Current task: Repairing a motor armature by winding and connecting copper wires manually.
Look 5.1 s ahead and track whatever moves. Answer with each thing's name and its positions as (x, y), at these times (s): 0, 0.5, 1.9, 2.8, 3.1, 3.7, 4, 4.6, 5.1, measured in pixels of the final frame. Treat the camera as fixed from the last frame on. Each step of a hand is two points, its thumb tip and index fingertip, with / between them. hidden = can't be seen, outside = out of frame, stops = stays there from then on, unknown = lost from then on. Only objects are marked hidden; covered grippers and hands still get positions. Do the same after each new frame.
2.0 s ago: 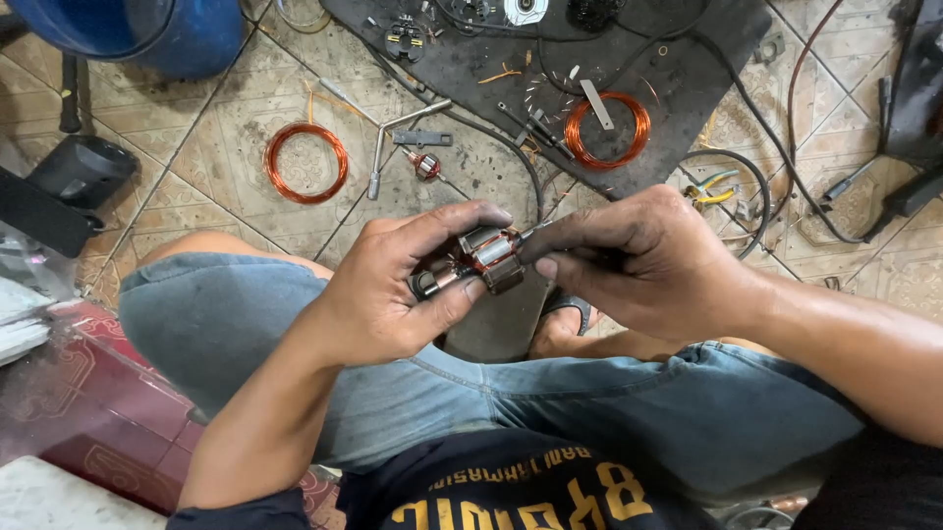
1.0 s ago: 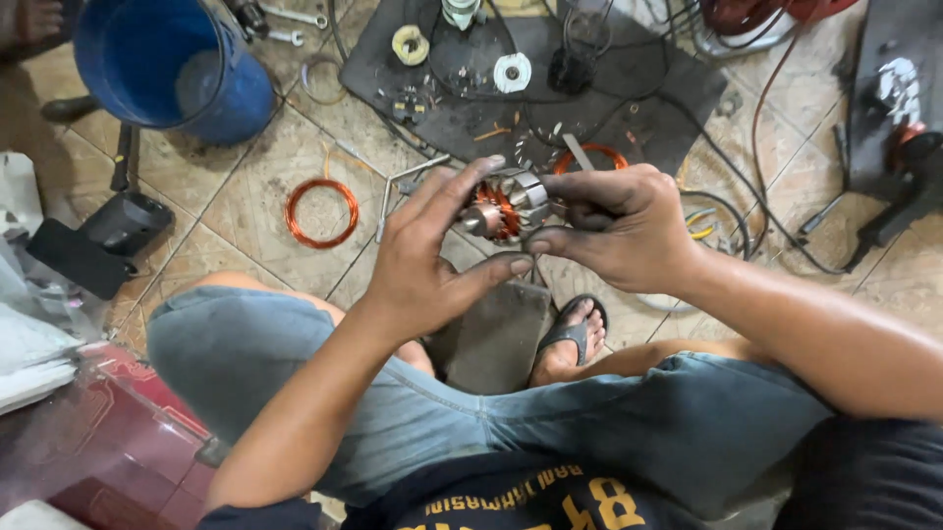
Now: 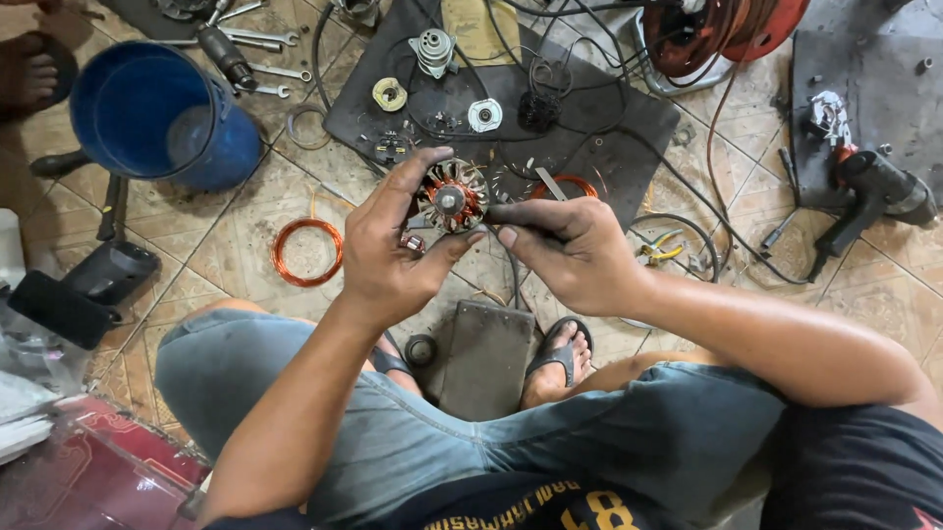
motor armature with copper windings: (452, 199) (473, 207) (475, 264) (488, 249) (500, 203) (479, 214) (482, 218) (497, 222) (460, 197)
left hand: (485, 237)/(446, 158) (476, 243)/(466, 165) (474, 293)/(502, 259) (542, 297)/(513, 236) (486, 195)/(489, 192) (472, 227)/(454, 206) (474, 227)/(459, 211) (508, 227)/(510, 226) (454, 222)/(461, 197)
right hand: (512, 232)/(492, 225) (520, 241)/(506, 229) (525, 254)/(577, 267) (532, 243)/(566, 267) (535, 227)/(538, 266) (538, 246)/(523, 228) (545, 251)/(524, 244) (537, 237)/(539, 218) (570, 149)/(574, 145)

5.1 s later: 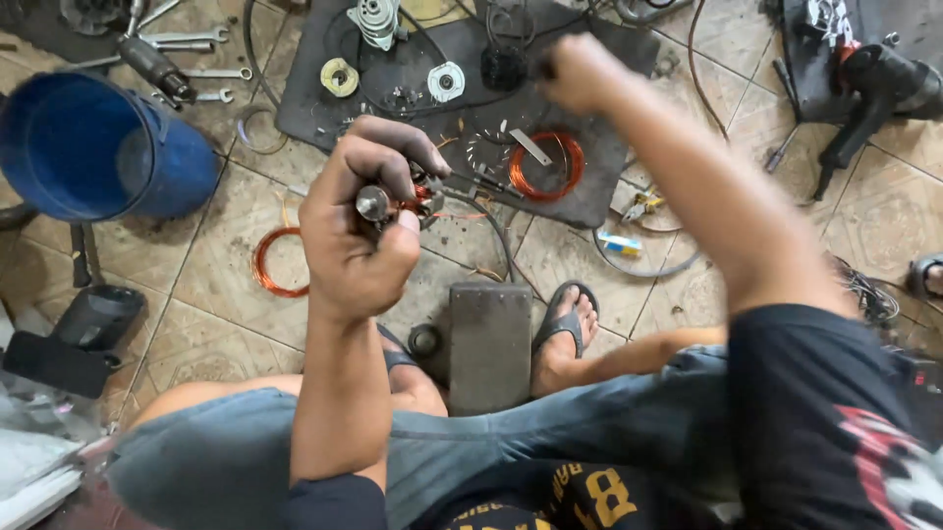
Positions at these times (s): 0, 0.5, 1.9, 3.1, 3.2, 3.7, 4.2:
motor armature with copper windings: (404, 199) (389, 191) (444, 230) (451, 240) (444, 239) (439, 235) (430, 242)
flat metal blade: (529, 147) hidden (499, 235) hidden hidden (468, 229) hidden
left hand: (404, 227)/(403, 200) (389, 218)/(380, 196) (467, 244)/(460, 218) (467, 250)/(464, 224) (461, 247)/(458, 224) (445, 257)/(442, 238) (420, 258)/(401, 233)
right hand: (550, 88)/(554, 82) (530, 151)/(534, 140) (535, 245)/(517, 228) (538, 248)/(512, 227) (526, 234)/(517, 231) (527, 249)/(505, 226) (522, 273)/(507, 246)

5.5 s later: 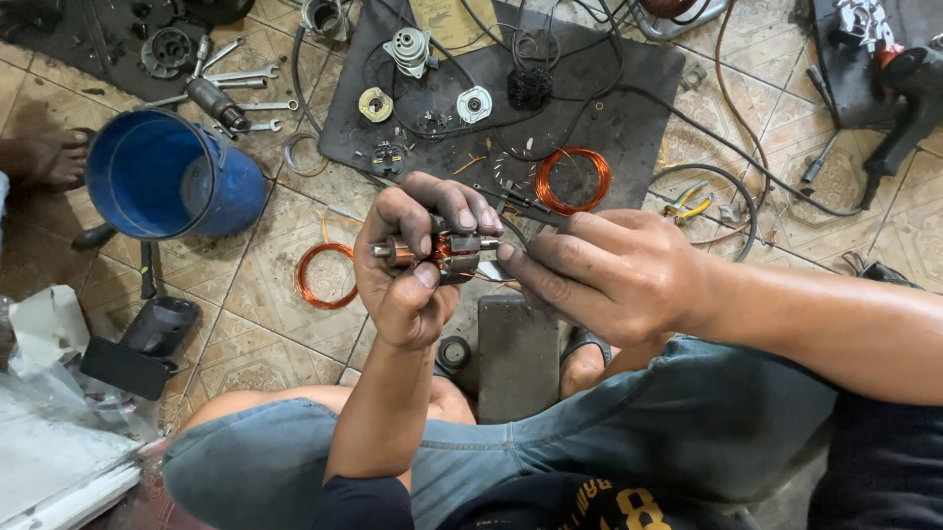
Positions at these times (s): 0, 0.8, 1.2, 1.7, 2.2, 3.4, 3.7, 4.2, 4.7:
motor armature with copper windings: (446, 253) (452, 251) (449, 249) (443, 257) (430, 257) (419, 250) (425, 250) (430, 251) (403, 225)
flat metal blade: (492, 271) (484, 272) (477, 253) (512, 239) (521, 257) hidden hidden (499, 255) hidden
left hand: (436, 267)/(419, 247) (441, 267)/(426, 242) (456, 260)/(441, 254) (439, 274)/(421, 263) (425, 278)/(405, 265) (414, 269)/(397, 257) (415, 269)/(399, 256) (420, 268)/(405, 254) (395, 239)/(377, 213)
right hand: (528, 292)/(510, 255) (517, 267)/(503, 252) (515, 265)/(494, 249) (494, 272)/(496, 256) (489, 278)/(480, 265) (506, 267)/(479, 243) (502, 266)/(471, 240) (485, 246)/(494, 234) (568, 74)/(575, 87)

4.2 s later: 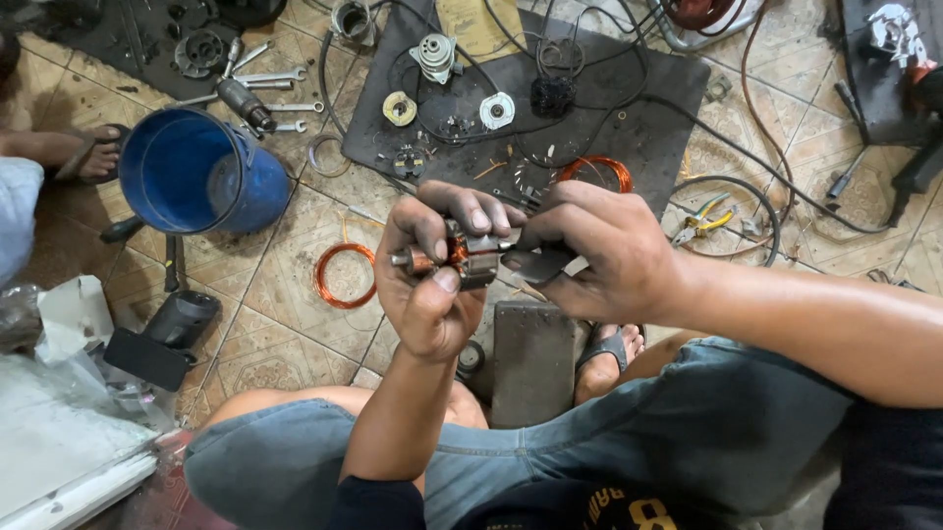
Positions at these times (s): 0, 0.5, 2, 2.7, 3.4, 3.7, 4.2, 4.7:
motor armature with copper windings: (463, 256) (436, 230) (488, 179) (508, 179) (545, 209) (551, 226) (553, 226) (557, 260)
flat metal blade: (533, 264) hidden (606, 90) stops
left hand: (453, 273)/(438, 259) (427, 244)/(412, 217) (482, 210)/(453, 159) (528, 170)/(515, 134) (558, 210)/(573, 170) (595, 278)/(587, 185) (578, 236)/(581, 212) (606, 267)/(588, 247)
right hand: (515, 254)/(524, 242) (597, 88)/(603, 100) (522, 209)/(525, 248) (540, 234)/(574, 231) (591, 211)/(664, 216) (580, 230)/(643, 232) (578, 233)/(624, 245) (611, 252)/(667, 266)

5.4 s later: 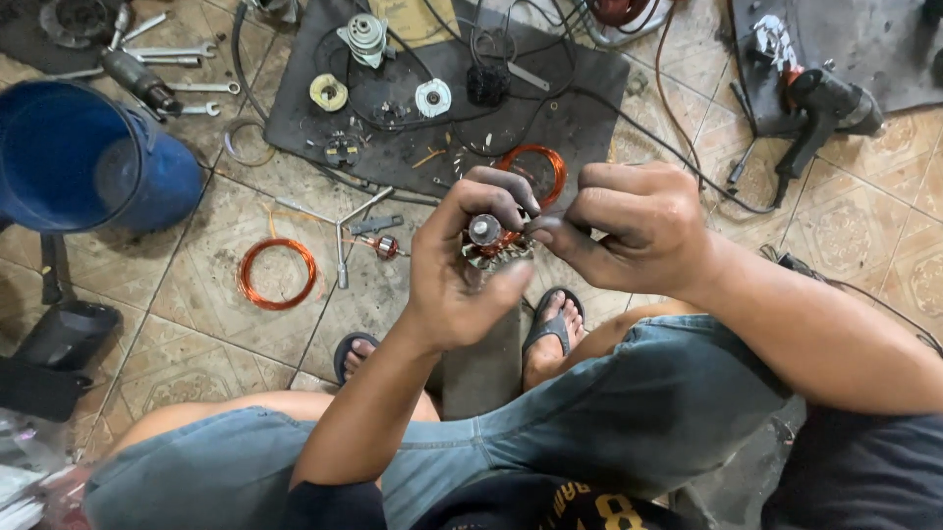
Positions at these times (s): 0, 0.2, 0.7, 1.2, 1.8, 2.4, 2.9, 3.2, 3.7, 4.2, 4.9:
motor armature with copper windings: (492, 240) (475, 256) (454, 259) (457, 273) (448, 284) (448, 288) (396, 238) (379, 209) (358, 195) (386, 223) (428, 274)
flat metal blade: (528, 77) (528, 77) (528, 77) (528, 77) (528, 77) (528, 77) (528, 77) (528, 77) (510, 70) (342, 147) (438, 370)
left hand: (540, 260)/(521, 229) (503, 256)/(500, 250) (480, 258)/(471, 264) (485, 271)/(476, 277) (461, 304)/(445, 301) (447, 318)/(429, 307) (378, 256)/(364, 237) (360, 213)/(352, 197) (336, 190)/(336, 182) (359, 218)/(360, 207) (399, 273)/(404, 261)
right hand: (539, 211)/(593, 242) (533, 240)/(541, 243) (528, 269)/(510, 262) (535, 268)/(514, 266) (542, 292)/(505, 293) (534, 298)/(509, 309) (577, 120)/(577, 115) (525, 134)/(528, 129) (527, 101)/(538, 96) (526, 233)/(510, 211) (525, 341)/(504, 297)

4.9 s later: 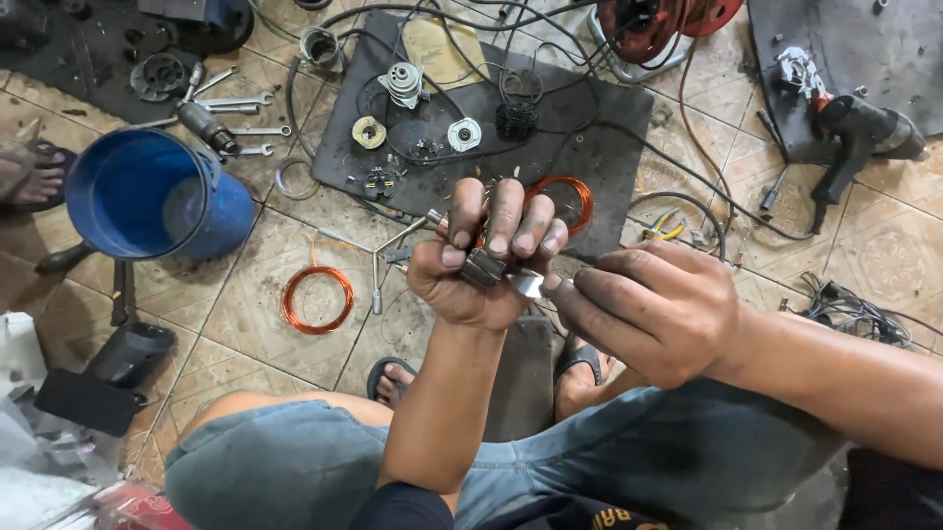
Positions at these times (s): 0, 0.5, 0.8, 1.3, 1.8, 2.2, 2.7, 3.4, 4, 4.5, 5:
motor armature with copper windings: (482, 258) (493, 258) (501, 265) (518, 272) (485, 234) (483, 238) (486, 248) (522, 175) (554, 189) (557, 202) (563, 232)
flat metal blade: (532, 286) (549, 268) (559, 277) (565, 285) (640, 112) (584, 177) stops
left hand: (456, 256)/(459, 246) (467, 257)/(468, 251) (482, 274)/(474, 265) (505, 287)/(493, 279) (475, 247)/(463, 227) (479, 249)/(461, 238) (476, 260)/(460, 248) (498, 202)/(507, 152) (541, 206)/(511, 157) (582, 220)/(548, 167) (579, 289)/(574, 204)
right hand: (571, 324)/(551, 281) (567, 301)/(555, 287) (577, 321)/(560, 294) (569, 310)/(569, 292) (659, 124)/(661, 98) (532, 239)/(521, 241) (523, 265)/(539, 281) (557, 216)/(583, 231) (603, 229)/(612, 223) (626, 228)/(643, 240) (614, 245)/(616, 228)

